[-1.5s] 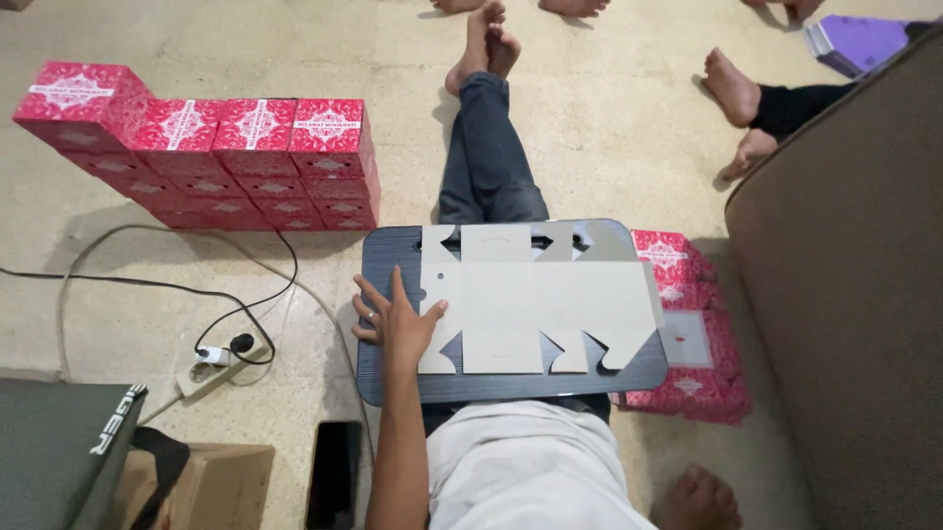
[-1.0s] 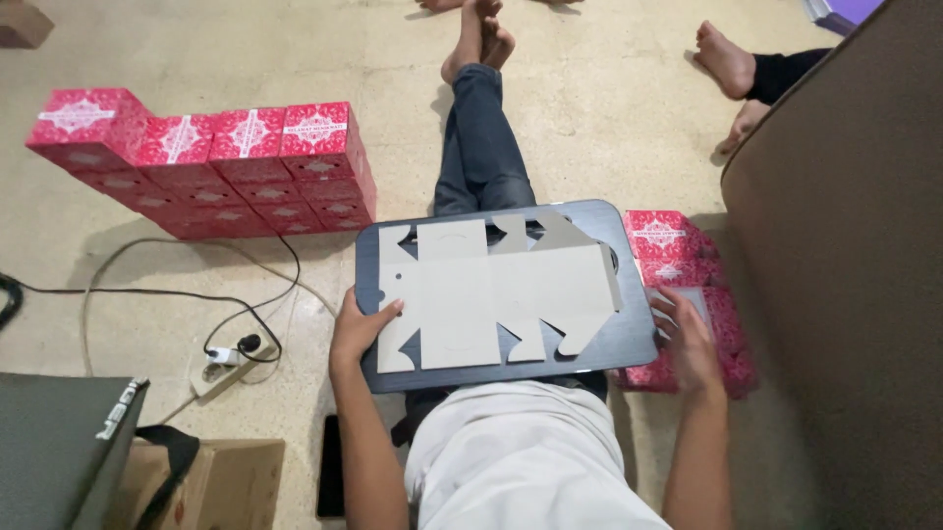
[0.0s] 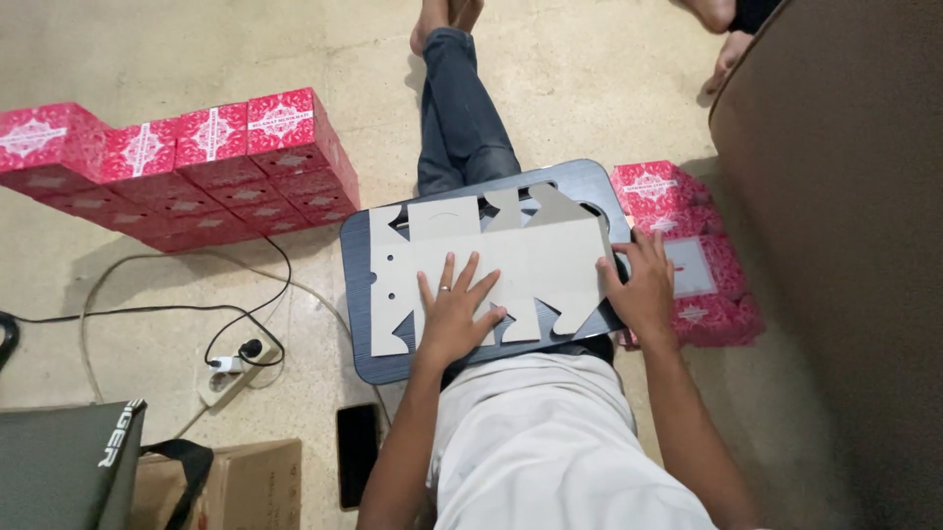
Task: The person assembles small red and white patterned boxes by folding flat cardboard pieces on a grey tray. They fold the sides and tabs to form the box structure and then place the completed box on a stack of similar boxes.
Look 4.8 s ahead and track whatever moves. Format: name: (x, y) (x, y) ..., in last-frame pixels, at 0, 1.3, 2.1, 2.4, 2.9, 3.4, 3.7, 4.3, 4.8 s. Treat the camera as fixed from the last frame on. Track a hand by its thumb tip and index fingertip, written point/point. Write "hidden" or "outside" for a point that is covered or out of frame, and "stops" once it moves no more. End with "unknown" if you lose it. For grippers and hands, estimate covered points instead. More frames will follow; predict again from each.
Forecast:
red and white patterned cardboard box blank: (486, 269) (456, 274) stops
left hand: (507, 308)/(498, 273) (505, 292)/(487, 260) stops
right hand: (599, 263)/(611, 252) (523, 299)/(523, 300) (528, 294)/(525, 296) (528, 288)/(525, 285) (523, 274)/(520, 268) (524, 240)/(519, 238) (519, 240)/(516, 234) (499, 320)/(522, 283) (488, 300)/(519, 267)

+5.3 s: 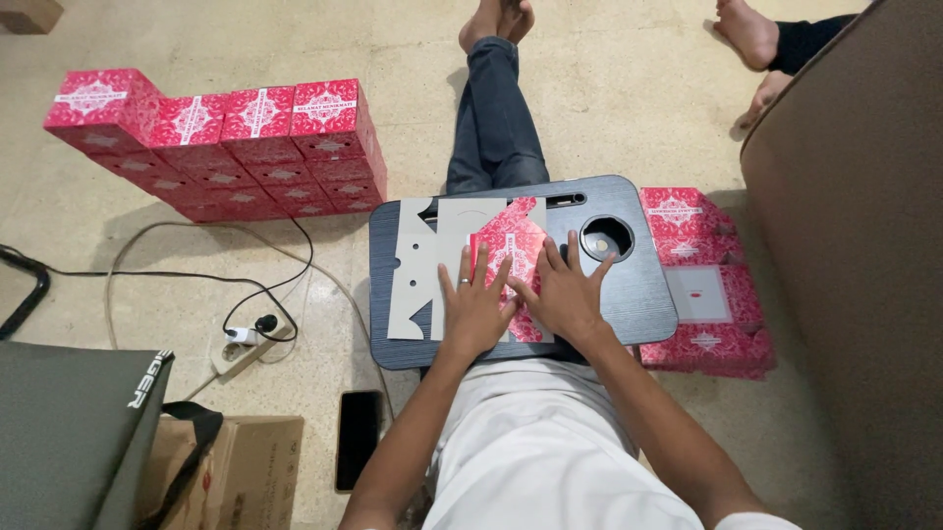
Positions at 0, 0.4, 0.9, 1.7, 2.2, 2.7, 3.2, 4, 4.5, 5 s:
red and white patterned cardboard box blank: (477, 269) (476, 269) (469, 270) (472, 269) (467, 270) (494, 266) (541, 238) (525, 266) (545, 308) (518, 314)
left hand: (520, 299)/(510, 258) (520, 295)/(509, 257) (523, 290)/(505, 257) (526, 292)/(506, 257) (496, 281)/(464, 236) (492, 285)/(454, 238) (576, 382)/(582, 382) (552, 332)/(542, 323) (508, 298)/(499, 301) (498, 303)/(496, 292)
right hand: (512, 278)/(540, 252) (511, 266)/(539, 243) (536, 321)/(537, 301) (545, 281)/(542, 265) (528, 296)/(545, 267) (535, 326)/(543, 298) (568, 286)/(579, 297) (601, 260)/(604, 278) (602, 264)/(607, 286) (547, 304)/(555, 274)

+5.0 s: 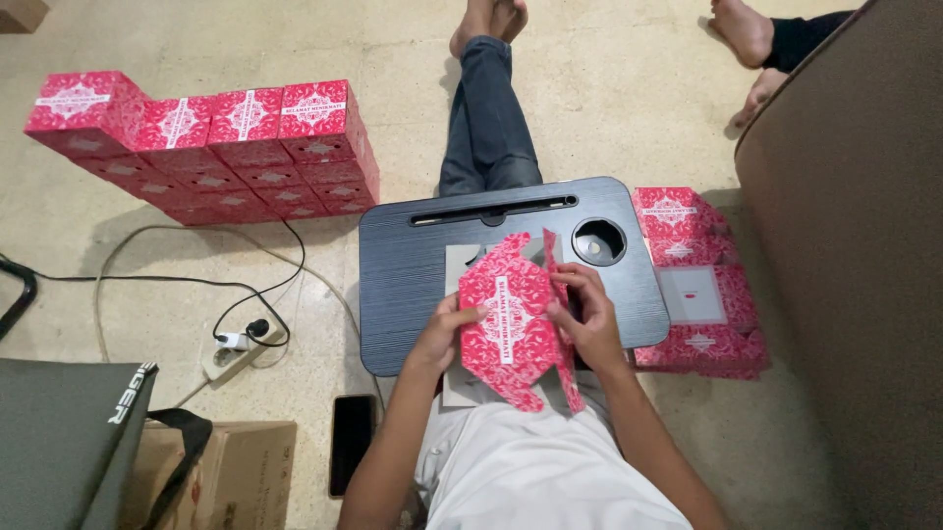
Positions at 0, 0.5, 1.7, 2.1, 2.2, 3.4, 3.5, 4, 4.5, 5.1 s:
red and white patterned cardboard box blank: (513, 319) (494, 326) (481, 300) (477, 300) (476, 301) (479, 300) (478, 300) (475, 303) (512, 282) (515, 283)
left hand: (492, 308)/(490, 297) (466, 311)/(459, 276) (539, 342)/(518, 288) (537, 340)/(517, 287) (535, 340)/(516, 288) (539, 343)/(519, 289) (537, 344)/(521, 290) (540, 336)/(521, 275) (543, 331)/(534, 285) (539, 315)/(545, 313)
right hand: (541, 310)/(549, 279) (518, 333)/(507, 300) (534, 293)/(550, 247) (533, 327)/(541, 273) (535, 357)/(537, 301) (547, 344)/(539, 297) (548, 325)/(540, 278) (578, 323)/(572, 304) (553, 306)/(555, 318) (542, 301)/(548, 323)

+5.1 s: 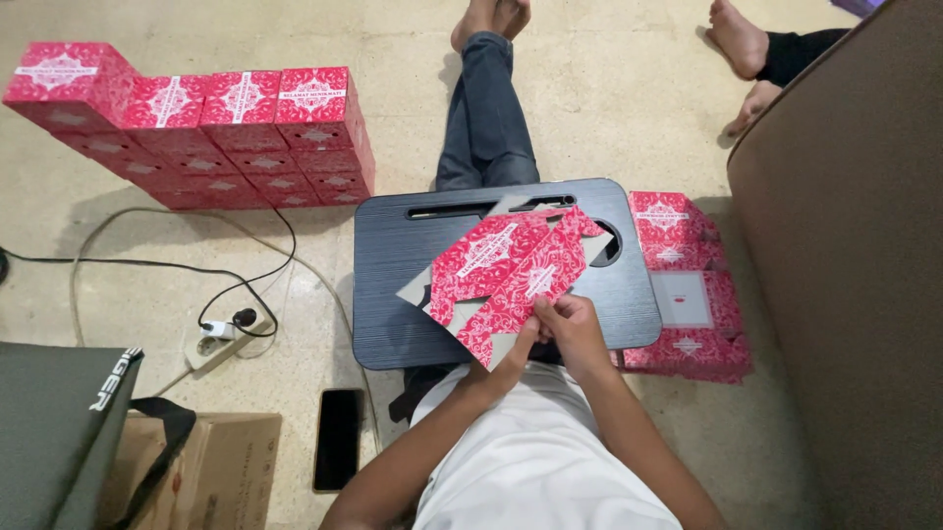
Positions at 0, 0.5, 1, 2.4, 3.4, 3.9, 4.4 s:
red and white patterned cardboard box blank: (508, 278) (502, 271) (582, 216) (515, 274) (443, 293) (434, 281) (437, 272)
left hand: (533, 310)/(538, 309) (537, 324)/(534, 338) (498, 286)/(500, 315) (565, 379)/(534, 275) (484, 327)/(485, 286) (513, 324)/(505, 282) (502, 333)/(507, 299)
right hand: (534, 298)/(540, 320) (584, 252)/(567, 290) (582, 296)/(580, 295) (554, 323)/(549, 271) (500, 326)/(501, 303) (516, 330)/(515, 320) (516, 358)/(501, 330)

